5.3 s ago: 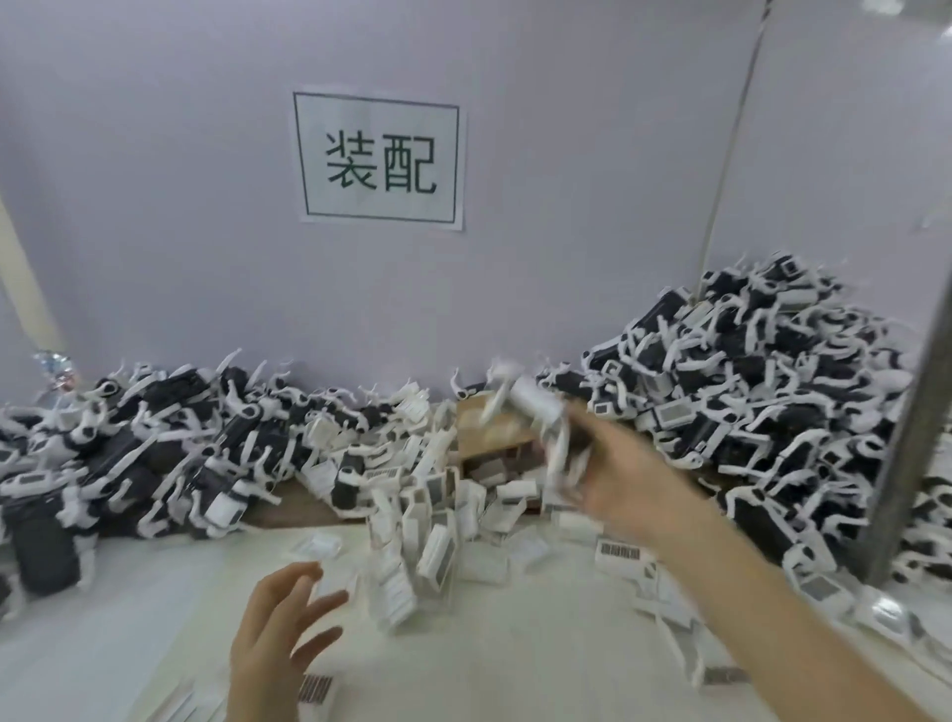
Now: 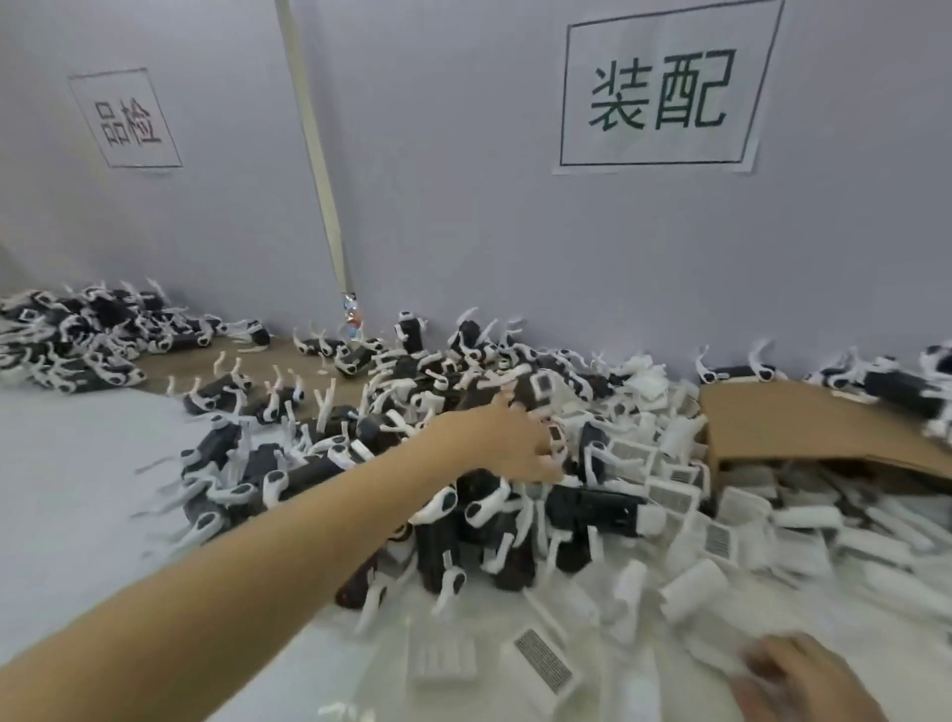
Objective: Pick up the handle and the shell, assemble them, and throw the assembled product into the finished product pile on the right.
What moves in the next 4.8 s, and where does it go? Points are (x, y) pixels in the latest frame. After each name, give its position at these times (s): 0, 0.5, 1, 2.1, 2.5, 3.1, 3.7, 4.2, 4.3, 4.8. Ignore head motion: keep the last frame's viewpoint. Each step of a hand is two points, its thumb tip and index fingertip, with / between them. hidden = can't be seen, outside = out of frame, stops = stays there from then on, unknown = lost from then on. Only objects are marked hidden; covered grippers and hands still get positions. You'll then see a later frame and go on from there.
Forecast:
black handle with white legs: hidden hidden (516, 491) (632, 453) (692, 548) (782, 604) (780, 623) (737, 588) (744, 593) (767, 607)
white shell with grille: (720, 649) (726, 648) (734, 640) (754, 600) (750, 614) (798, 607) (800, 611) (853, 580) (816, 584) (784, 580)

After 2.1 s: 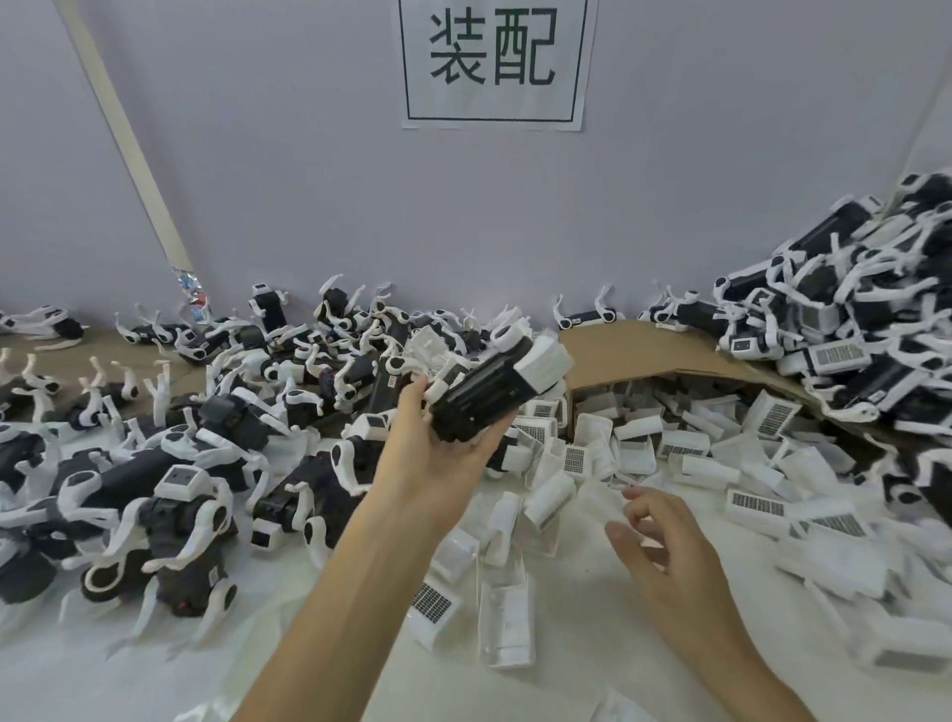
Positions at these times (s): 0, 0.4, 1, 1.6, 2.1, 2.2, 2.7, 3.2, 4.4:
black handle with white legs: (488, 390) (542, 464) (614, 495) (613, 511) (581, 491) (586, 493) (603, 500) (615, 515) (620, 587)
white shell with grille: (607, 505) (604, 517) (637, 501) (638, 504) (672, 470) (647, 479) (625, 482) (627, 499) (617, 570)
left hand: (442, 372)/(479, 383) (493, 449)/(520, 454) (589, 541)/(600, 485) (591, 518)/(596, 500) (553, 530)/(579, 492) (558, 525)/(585, 494) (585, 537)/(594, 497) (614, 547)/(620, 501) (660, 564)/(650, 587)
right hand: (608, 527)/(620, 532) (599, 559)/(611, 493) (634, 513)/(624, 477) (641, 505)/(615, 479) (654, 503)/(678, 445) (632, 513)/(653, 452) (642, 526)/(625, 481) (645, 504)/(627, 478) (661, 504)/(625, 490)

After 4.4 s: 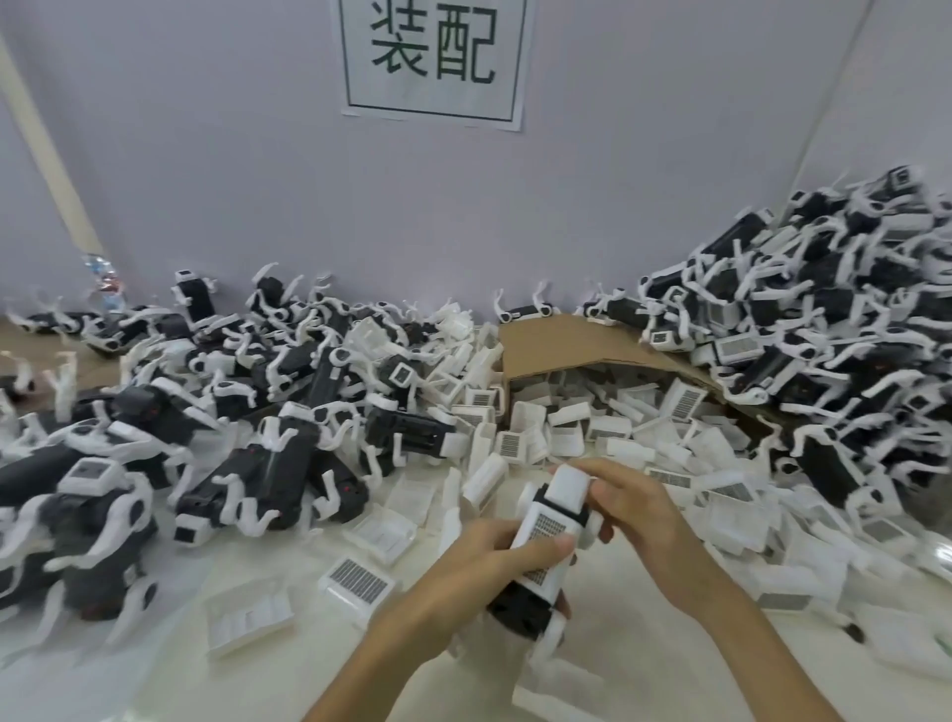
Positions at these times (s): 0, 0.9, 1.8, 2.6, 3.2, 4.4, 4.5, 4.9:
black handle with white legs: (543, 554) (942, 85) hidden hidden hidden hidden hidden hidden
white shell with grille: (546, 545) (947, 76) hidden hidden hidden hidden hidden hidden
black handle with white legs: (339, 488) (339, 488) (339, 488) (339, 488) (412, 418) (555, 477) (554, 475) (563, 474)
white shell with grille: hidden hidden (535, 477) (556, 485) (578, 492) (570, 461) (568, 462) (576, 460)
left hand: (576, 529)/(570, 553) (483, 487)/(498, 486) (440, 518)/(448, 475) (338, 466)/(364, 459) (452, 460)/(467, 474) (556, 533)/(541, 492) stops
right hand: (579, 477)/(549, 466) (832, 189)/(830, 178) (525, 523)/(544, 456) (568, 497)/(562, 499) (539, 491)/(569, 470) (584, 453)/(526, 455) (576, 453)/(525, 452) (589, 451)/(524, 456)

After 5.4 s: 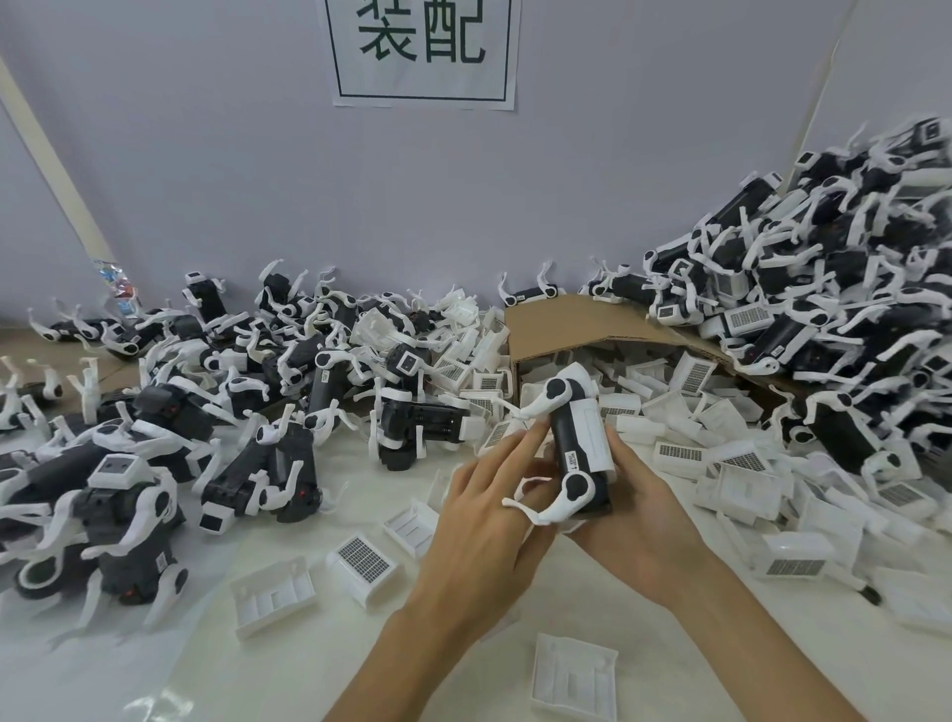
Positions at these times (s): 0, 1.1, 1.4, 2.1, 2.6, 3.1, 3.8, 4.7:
black handle with white legs: (577, 447) (539, 461) (516, 452) (525, 451) (521, 461) (532, 463) (528, 467) (544, 549)
white shell with grille: (592, 435) (545, 473) (527, 465) (516, 476) (500, 480) (512, 488) (510, 489) (542, 537)
left hand: (552, 505)/(556, 479) (549, 467)/(560, 457) (525, 450)/(542, 455) (543, 481)/(536, 456) (538, 480)/(521, 454) (543, 484)/(521, 460) (551, 475)/(527, 439) (417, 427)/(459, 443)
right hand: (596, 423)/(531, 430) (530, 485)/(535, 465) (521, 489)/(517, 451) (545, 486)/(555, 407) (565, 451)/(536, 416) (568, 454)/(551, 407) (537, 477)/(540, 440) (556, 473)/(541, 485)

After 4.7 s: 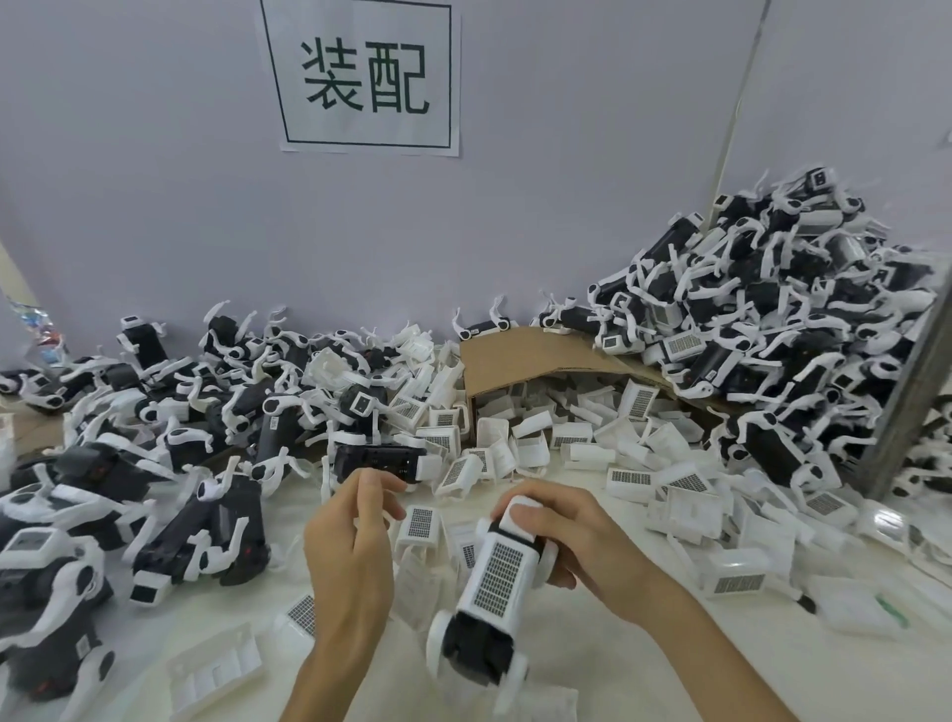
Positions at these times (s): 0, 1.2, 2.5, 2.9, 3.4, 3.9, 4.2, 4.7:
black handle with white legs: (381, 463) (377, 463) (451, 501) (413, 478) (436, 478) (343, 466) (378, 477) (391, 475)
white shell with grille: (477, 559) (477, 559) (477, 559) (477, 559) (477, 559) (485, 553) (505, 511) (498, 498)
left hand: (368, 475)/(411, 489) (370, 488)/(316, 459) (440, 465)/(482, 478) (388, 463)/(449, 464) (427, 471)/(459, 471) (332, 455)/(377, 451) (381, 459)/(415, 458) (390, 466)/(410, 460)
right hand: (509, 512)/(495, 525) (400, 478)/(414, 424) (442, 450)/(441, 414) (463, 512)/(453, 466) (434, 556)/(454, 465) (456, 580)/(453, 512) (476, 542)/(484, 478) (506, 471)/(497, 496)

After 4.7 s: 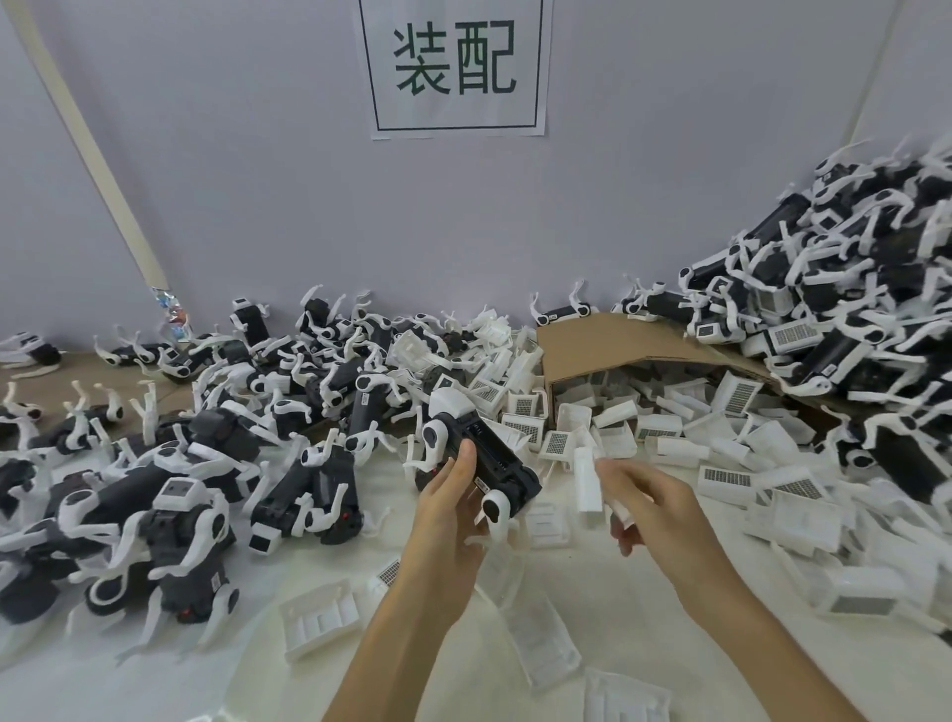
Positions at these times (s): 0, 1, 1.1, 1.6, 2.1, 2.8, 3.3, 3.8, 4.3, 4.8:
black handle with white legs: (482, 454) (500, 461) (507, 464) (521, 480) (511, 489) (525, 498) (522, 505) (573, 535) (633, 588) (638, 583)
white shell with grille: (589, 485) (588, 481) (597, 454) (529, 477) (514, 497) (523, 506) (523, 513) (574, 545) (639, 596) (644, 593)
left hand: (481, 445)/(496, 441) (495, 437)/(498, 448) (496, 443)/(511, 450) (494, 466)/(530, 457) (519, 460)/(541, 460) (545, 477)/(560, 474) (555, 496)/(558, 491) (605, 518)/(608, 525) (673, 578)/(673, 568) (675, 559)/(683, 564)
right hand: (596, 459)/(584, 483) (582, 478)/(594, 448) (584, 487)/(598, 430) (556, 525)/(516, 494) (549, 527)/(508, 490) (536, 513)/(546, 478) (534, 524)/(558, 473) (628, 471)/(579, 442) (682, 438)/(619, 499) (689, 444)/(620, 477)

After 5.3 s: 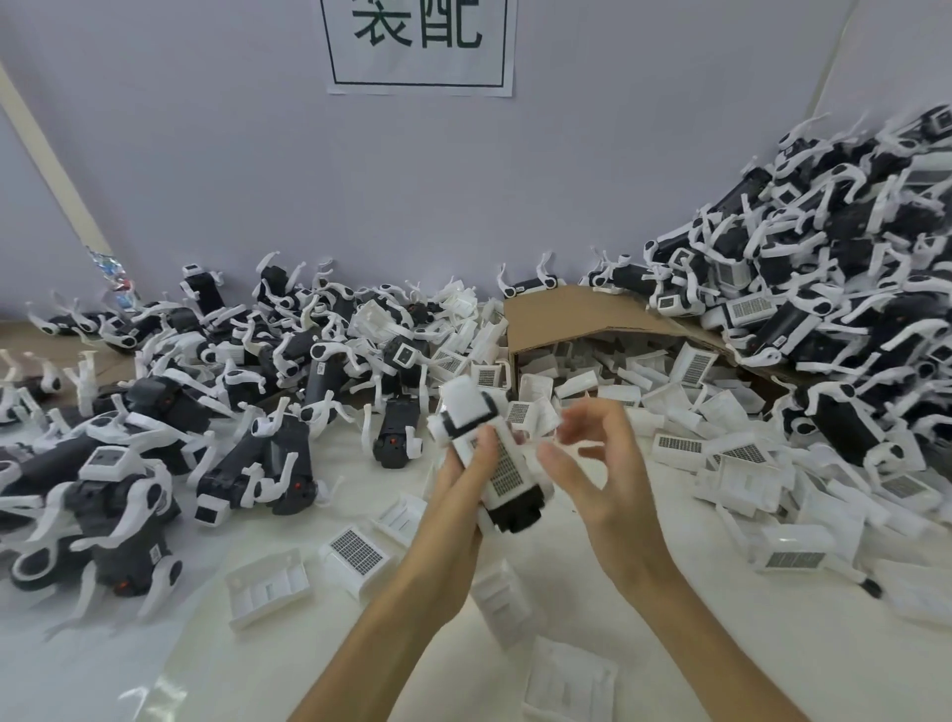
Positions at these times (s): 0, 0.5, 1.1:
right hand: (542, 447)/(549, 422) (483, 490)/(480, 456) (529, 454)/(549, 396)

